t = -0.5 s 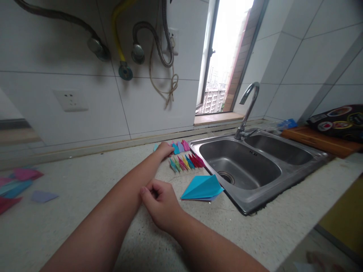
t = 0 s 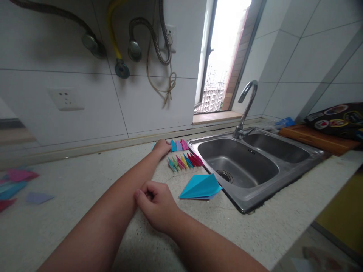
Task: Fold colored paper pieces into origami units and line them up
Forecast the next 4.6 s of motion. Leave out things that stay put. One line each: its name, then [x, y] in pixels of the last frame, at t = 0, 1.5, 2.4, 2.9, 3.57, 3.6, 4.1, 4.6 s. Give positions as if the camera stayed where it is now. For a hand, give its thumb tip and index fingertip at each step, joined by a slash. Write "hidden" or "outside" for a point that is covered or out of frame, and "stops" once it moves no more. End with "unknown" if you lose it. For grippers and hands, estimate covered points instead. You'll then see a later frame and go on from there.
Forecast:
small teal origami piece: [171, 164] [171, 164] [171, 164] [171, 164] [171, 164] [171, 164] [172, 167] [171, 171]
left hand: [172, 148]/[171, 149] [172, 148]/[170, 152] [172, 148]/[171, 152] [172, 149]/[171, 152] [172, 148]/[171, 152] [172, 148]/[171, 152] [167, 156]/[168, 155] [157, 171]/[159, 167]

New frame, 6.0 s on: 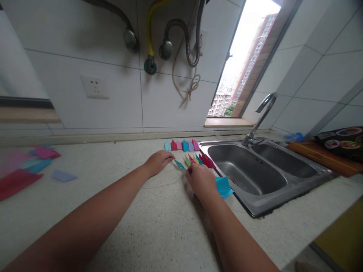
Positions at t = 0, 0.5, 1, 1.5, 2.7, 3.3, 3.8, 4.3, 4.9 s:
left hand: [172, 159]/[175, 160] [173, 158]/[175, 155] [176, 165]/[179, 163] [178, 168]/[181, 163] [178, 168]/[182, 162] [177, 166]/[180, 161] [167, 158]/[168, 159] [149, 175]/[153, 170] [111, 207]/[123, 194]
right hand: [190, 171]/[190, 173] [190, 170]/[191, 171] [189, 168]/[191, 170] [189, 167]/[191, 169] [189, 168]/[191, 168] [182, 166]/[185, 168] [152, 200]/[159, 201] [151, 196]/[158, 199] [135, 189]/[142, 191]

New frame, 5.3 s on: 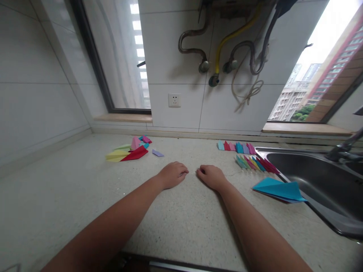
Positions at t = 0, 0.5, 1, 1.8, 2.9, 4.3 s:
red paper airplane: [136, 154] [141, 152] [142, 155] [181, 154] [188, 160] [194, 162]
yellow paper airplane: [117, 155] [117, 155] [116, 155] [153, 159] stops
left hand: [186, 174]/[189, 173] [141, 151]/[141, 148] [138, 155]/[139, 152] [176, 155]/[180, 154] [186, 161]/[188, 157] [193, 166]/[195, 165]
right hand: [198, 170]/[202, 175] [198, 170]/[202, 175] [198, 170]/[202, 175] [199, 171]/[202, 176] [198, 172]/[199, 176] [197, 169]/[196, 167]

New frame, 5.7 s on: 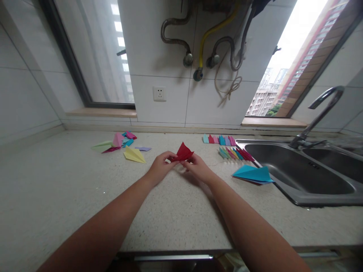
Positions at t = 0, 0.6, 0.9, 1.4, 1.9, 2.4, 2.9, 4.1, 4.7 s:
left hand: [180, 162]/[179, 159] [169, 161]/[176, 159] [174, 163]/[182, 161] [176, 164]/[181, 163] [175, 164]/[180, 165] [176, 164]/[181, 164] [175, 163]/[180, 163] [170, 155]/[171, 157] [175, 161]/[180, 158]
right hand: [182, 161]/[180, 158] [187, 160]/[184, 157] [186, 161]/[184, 161] [185, 163]/[182, 162] [183, 166]/[183, 167] [184, 164]/[183, 164] [185, 162]/[183, 163] [193, 151]/[193, 148] [182, 160]/[182, 159]

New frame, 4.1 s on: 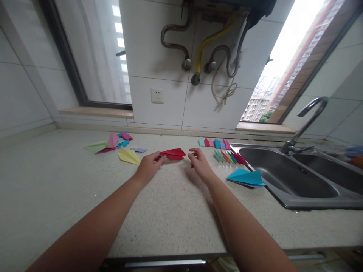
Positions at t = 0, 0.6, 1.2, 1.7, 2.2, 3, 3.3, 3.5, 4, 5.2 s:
left hand: [166, 157]/[167, 159] [170, 163]/[175, 160] [172, 165]/[176, 161] [169, 163]/[173, 162] [171, 165]/[174, 164] [173, 166]/[175, 163] [173, 166]/[175, 162] [172, 163]/[172, 160] [165, 154]/[166, 151] [161, 150]/[165, 153]
right hand: [188, 154]/[189, 151] [178, 162]/[178, 161] [178, 164]/[176, 162] [177, 165]/[175, 163] [177, 165]/[177, 165] [179, 163]/[177, 158] [180, 162]/[178, 159] [181, 160]/[180, 155] [191, 151]/[190, 148] [182, 161]/[186, 156]

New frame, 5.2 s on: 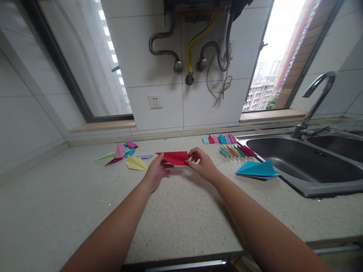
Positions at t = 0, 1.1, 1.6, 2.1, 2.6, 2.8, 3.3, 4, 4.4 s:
red paper airplane: [175, 158] [176, 162] [180, 160] [184, 156] [183, 159] [184, 160] [178, 168] [168, 176] [173, 165]
left hand: [165, 154]/[169, 156] [171, 160]/[172, 156] [170, 162]/[171, 154] [171, 161]/[172, 154] [173, 162]/[174, 158] [171, 161]/[173, 160] [169, 169]/[173, 167] [168, 171]/[172, 167] [172, 170]/[174, 166]
right hand: [186, 162]/[189, 156] [185, 163]/[184, 159] [191, 160]/[187, 157] [196, 155]/[192, 151] [192, 155]/[191, 153] [192, 154]/[191, 152] [183, 170]/[181, 162] [180, 178]/[177, 174] [182, 178]/[177, 170]

